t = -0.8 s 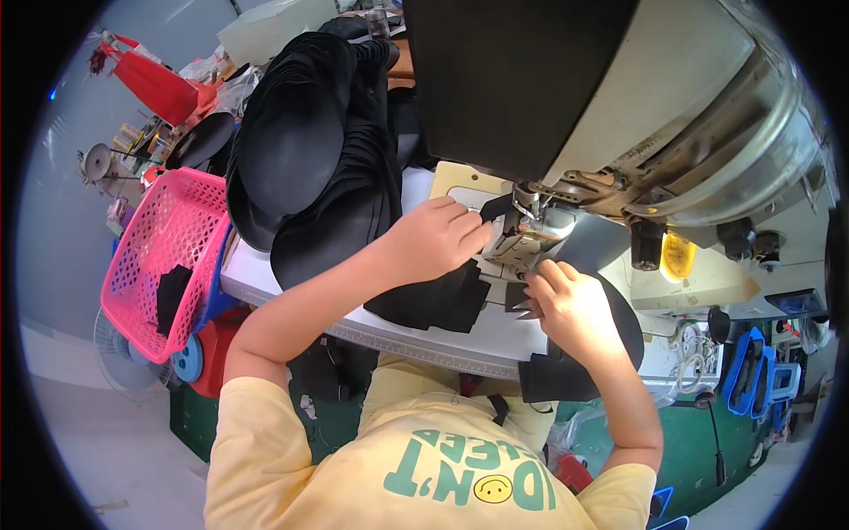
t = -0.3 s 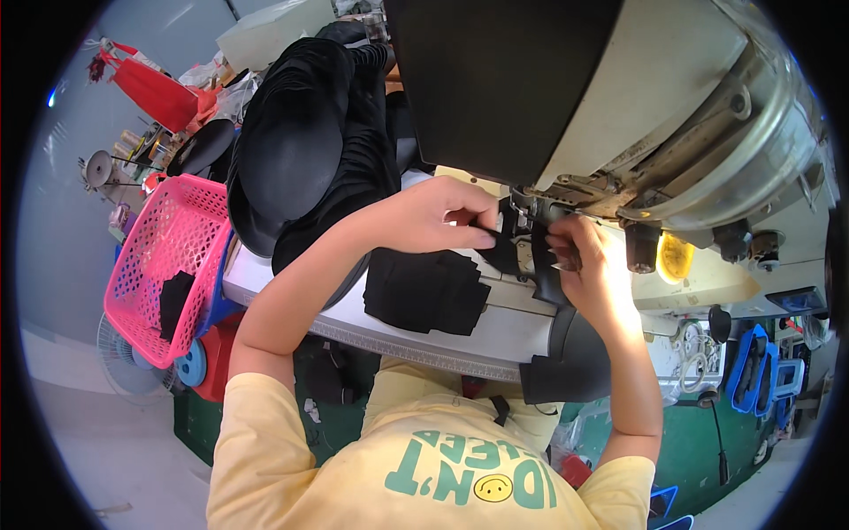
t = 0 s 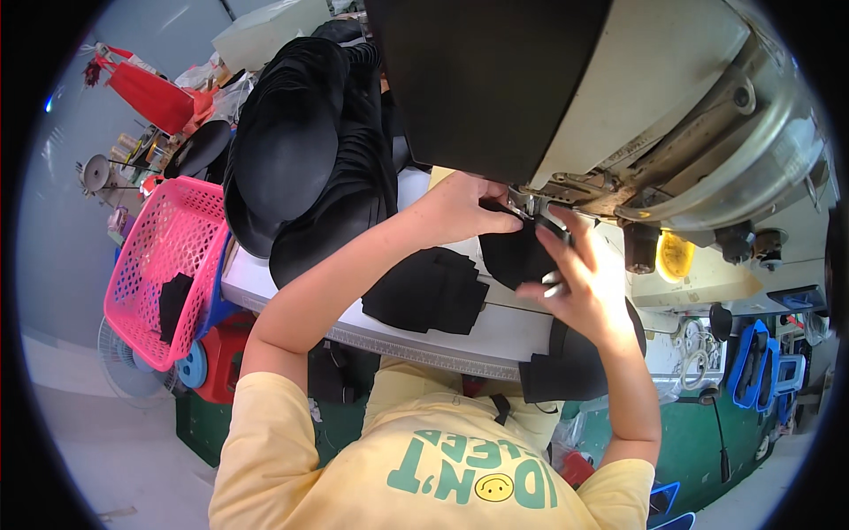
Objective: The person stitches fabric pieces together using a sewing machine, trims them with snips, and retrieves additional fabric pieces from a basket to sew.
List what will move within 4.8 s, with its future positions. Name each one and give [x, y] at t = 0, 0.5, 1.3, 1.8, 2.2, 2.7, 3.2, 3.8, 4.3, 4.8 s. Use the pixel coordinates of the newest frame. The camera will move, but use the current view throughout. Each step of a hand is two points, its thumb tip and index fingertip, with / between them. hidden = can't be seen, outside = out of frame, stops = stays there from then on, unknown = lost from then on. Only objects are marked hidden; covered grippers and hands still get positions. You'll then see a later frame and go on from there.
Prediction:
black stitched fabric piece: [523, 252] [521, 251] [525, 243] [528, 238] [538, 232] [541, 219] [548, 214] [389, 86] [377, 28] [429, 70]
metal thread snips: [553, 284] [553, 309] [551, 298] [552, 300] [565, 316] [575, 279] [584, 284] [591, 287] [596, 282] [599, 310]
left hand: [516, 235]/[514, 205] [515, 230]/[509, 221] [511, 201]/[522, 186] [508, 199]/[517, 184] [508, 255]/[512, 244] [509, 227]/[515, 222] [492, 171]/[493, 163] [334, 22]/[345, 9] unknown
right hand: [529, 285]/[543, 237] [565, 274]/[551, 243] [561, 269]/[546, 235] [560, 276]/[548, 240] [561, 287]/[550, 261] [578, 256]/[554, 224] [629, 251]/[628, 242] [592, 285]/[594, 277] [596, 283]/[599, 277] [597, 306]/[599, 297]

